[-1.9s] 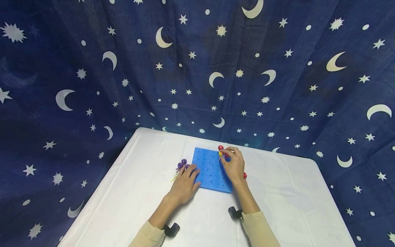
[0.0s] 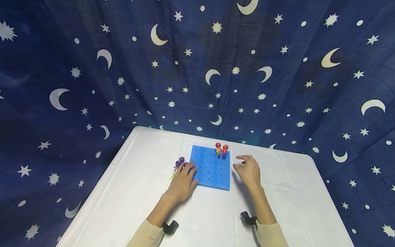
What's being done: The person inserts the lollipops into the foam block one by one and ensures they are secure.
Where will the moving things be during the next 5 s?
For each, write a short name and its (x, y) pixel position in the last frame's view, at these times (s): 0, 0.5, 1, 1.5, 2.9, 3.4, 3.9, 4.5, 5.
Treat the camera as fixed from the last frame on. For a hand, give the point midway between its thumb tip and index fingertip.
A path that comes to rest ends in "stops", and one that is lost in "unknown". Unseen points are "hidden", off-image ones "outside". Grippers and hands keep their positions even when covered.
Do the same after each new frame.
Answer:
red lollipop: hidden (241, 171) (242, 172) (243, 171) (239, 162) (235, 158) (231, 157) (226, 156) (226, 156)
right hand: (237, 162) (242, 171) (242, 173) (242, 172) (240, 162) (236, 159) (232, 158) (228, 156) (226, 157)

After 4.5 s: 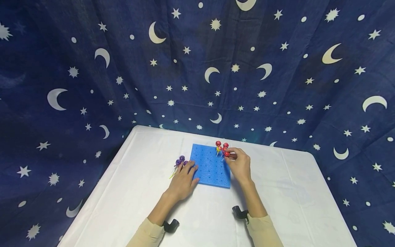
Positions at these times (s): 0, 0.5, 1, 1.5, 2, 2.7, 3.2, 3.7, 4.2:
right hand: (228, 155) (226, 156) (225, 156) (226, 155) (228, 158) (222, 172) (221, 175) stops

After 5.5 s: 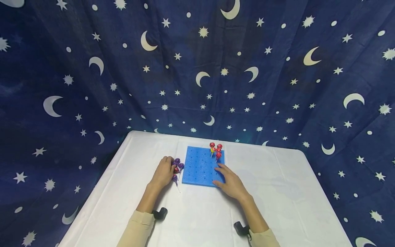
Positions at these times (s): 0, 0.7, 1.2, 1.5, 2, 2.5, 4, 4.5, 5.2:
purple lollipop: (173, 164) (173, 164) (173, 163) (170, 161) (172, 159) (175, 158) (183, 149) (184, 147) (186, 146)
left hand: (175, 164) (175, 164) (175, 164) (172, 162) (173, 159) (176, 156) (182, 148) (184, 147) (187, 145)

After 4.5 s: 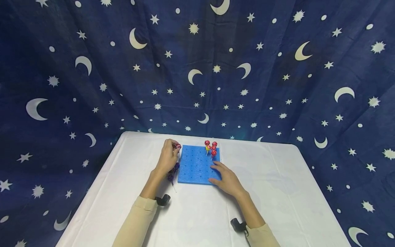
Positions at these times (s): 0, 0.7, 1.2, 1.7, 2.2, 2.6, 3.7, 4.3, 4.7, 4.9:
purple lollipop: (178, 146) (181, 145) (182, 144) (183, 143) (185, 142) stops
left hand: (178, 146) (181, 144) (182, 144) (184, 143) (185, 142) stops

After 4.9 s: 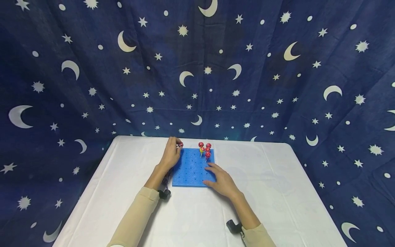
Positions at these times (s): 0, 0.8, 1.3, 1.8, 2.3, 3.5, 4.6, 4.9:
left hand: (181, 145) (173, 149) (169, 158) (169, 162) (169, 162) (167, 158) (165, 156) (166, 155)

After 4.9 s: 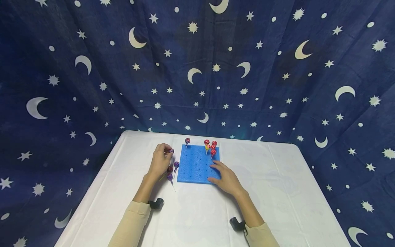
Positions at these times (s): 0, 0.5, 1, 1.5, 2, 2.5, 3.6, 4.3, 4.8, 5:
purple lollipop: (172, 151) (172, 150) (174, 148) (175, 148) (178, 147) (179, 147) (183, 146) (185, 146) stops
left hand: (172, 152) (172, 151) (174, 150) (176, 149) (178, 148) (179, 147) (183, 147) (186, 146) stops

